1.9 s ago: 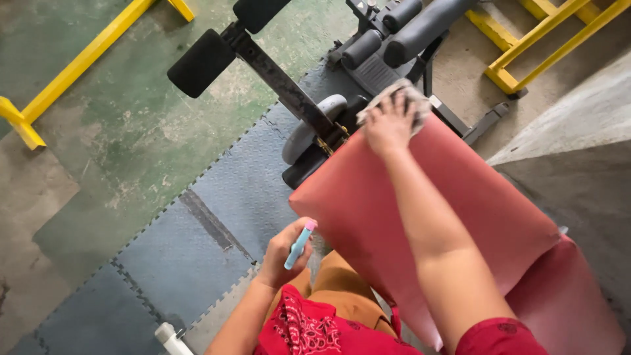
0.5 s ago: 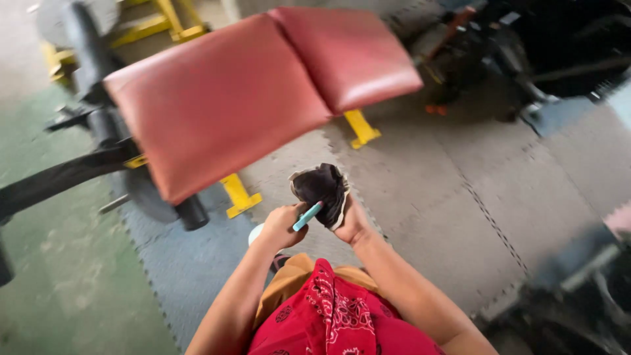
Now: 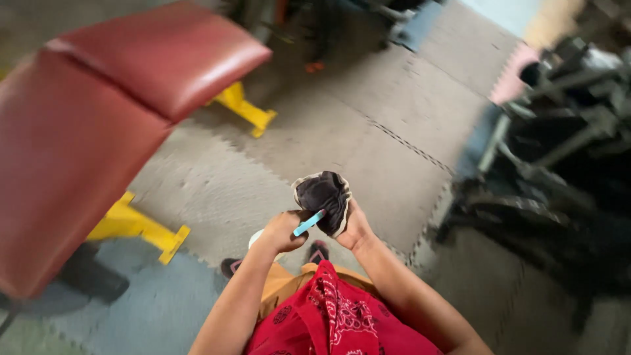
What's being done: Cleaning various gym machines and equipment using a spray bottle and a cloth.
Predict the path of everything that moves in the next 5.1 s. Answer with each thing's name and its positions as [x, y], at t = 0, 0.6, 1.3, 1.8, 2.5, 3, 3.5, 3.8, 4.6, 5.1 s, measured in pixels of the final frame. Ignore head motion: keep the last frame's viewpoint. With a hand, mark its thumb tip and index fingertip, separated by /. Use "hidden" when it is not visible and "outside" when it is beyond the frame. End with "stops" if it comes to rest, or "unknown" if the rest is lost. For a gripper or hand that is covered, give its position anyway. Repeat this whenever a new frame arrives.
white spray bottle with blue and pink nozzle: [303, 227] [354, 227] [340, 239] [408, 227] [558, 235] outside outside [597, 196] [430, 202] [414, 206]
black and beige cleaning cloth: [325, 198] [366, 214] [356, 237] [394, 221] [616, 310] [551, 250] [461, 252] [441, 239] stops
left hand: [302, 235]/[306, 224] [352, 232]/[368, 228] [336, 245]/[342, 242] [405, 232]/[422, 231] [560, 244]/[578, 242] outside outside [603, 201]/[626, 201] [437, 206]/[438, 197] [413, 210]/[422, 204]
right hand: [342, 189]/[320, 185] [422, 219]/[409, 200] [404, 252]/[397, 229] [479, 229]/[468, 208] outside outside outside/[623, 241] [532, 248]/[523, 240] [409, 258]/[404, 256] [413, 241]/[418, 238]

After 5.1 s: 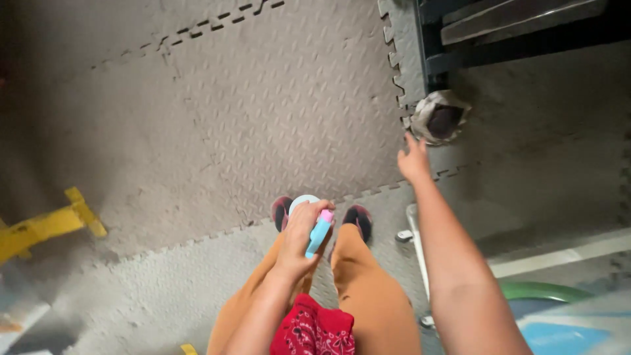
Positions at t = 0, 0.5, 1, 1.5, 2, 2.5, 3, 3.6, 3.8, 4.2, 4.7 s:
white spray bottle with blue and pink nozzle: [315, 229] [322, 197] [289, 308] hidden hidden hidden hidden hidden hidden hidden hidden
black and beige cleaning cloth: [440, 117] [442, 116] [335, 238] hidden hidden hidden hidden hidden hidden hidden hidden
left hand: [324, 233]/[327, 205] [328, 206]/[336, 177] [298, 317]/[310, 270] unknown
right hand: [399, 152]/[406, 134] [413, 134]/[426, 119] [372, 230]/[372, 217] unknown

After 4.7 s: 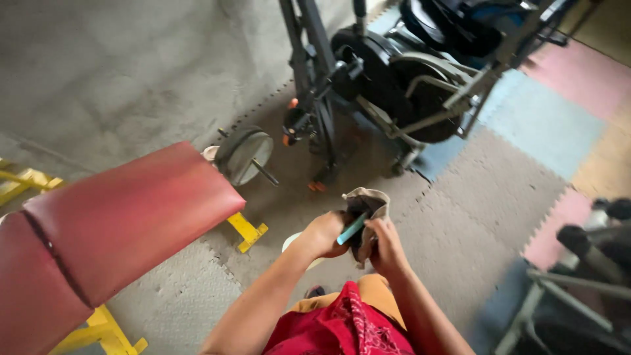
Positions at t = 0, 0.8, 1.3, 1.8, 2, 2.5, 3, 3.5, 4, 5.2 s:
white spray bottle with blue and pink nozzle: [346, 233] [328, 89] outside outside outside outside outside outside outside outside
black and beige cleaning cloth: [366, 219] [354, 72] outside outside outside outside outside outside outside outside
left hand: [349, 239]/[351, 231] [338, 92]/[340, 75] outside outside outside outside outside outside outside outside
right hand: [372, 220]/[372, 221] [361, 67]/[363, 74] outside outside outside outside outside outside outside outside

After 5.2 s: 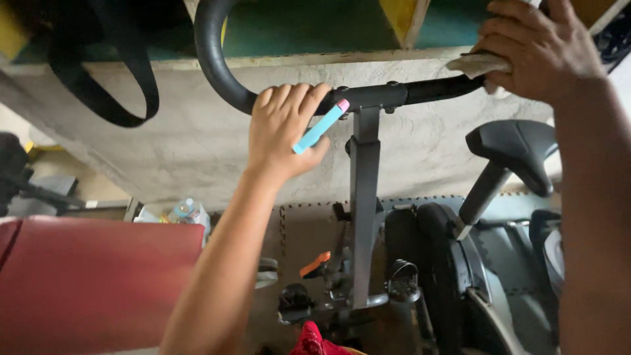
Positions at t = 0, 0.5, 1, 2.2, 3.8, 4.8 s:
white spray bottle with blue and pink nozzle: [317, 130] [317, 125] [326, 121] [255, 187] [177, 203] [331, 259]
black and beige cleaning cloth: [485, 67] hidden hidden [318, 108] [275, 55] [363, 220]
left hand: [321, 133]/[324, 86] [325, 131]/[326, 85] [329, 129]/[328, 84] [268, 179]/[267, 139] [189, 201]/[191, 158] [335, 259]/[336, 250]

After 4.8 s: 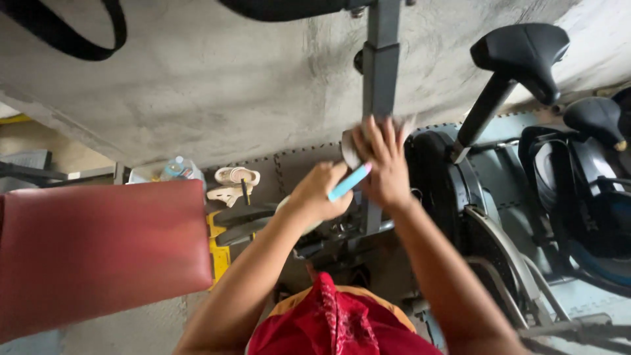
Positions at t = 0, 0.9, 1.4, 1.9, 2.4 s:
white spray bottle with blue and pink nozzle: [343, 186] [322, 158] [346, 153] [339, 148] [335, 149]
black and beige cleaning cloth: [373, 143] [373, 146] [395, 207] [378, 151] [372, 145]
left hand: [348, 185]/[347, 177] [325, 152]/[328, 136] [357, 146]/[348, 121] [356, 147]/[336, 127] [353, 148]/[337, 120]
right hand: [359, 162]/[355, 131] [351, 160]/[373, 139] [399, 201]/[410, 183] [392, 139]/[368, 135] [382, 128]/[361, 132]

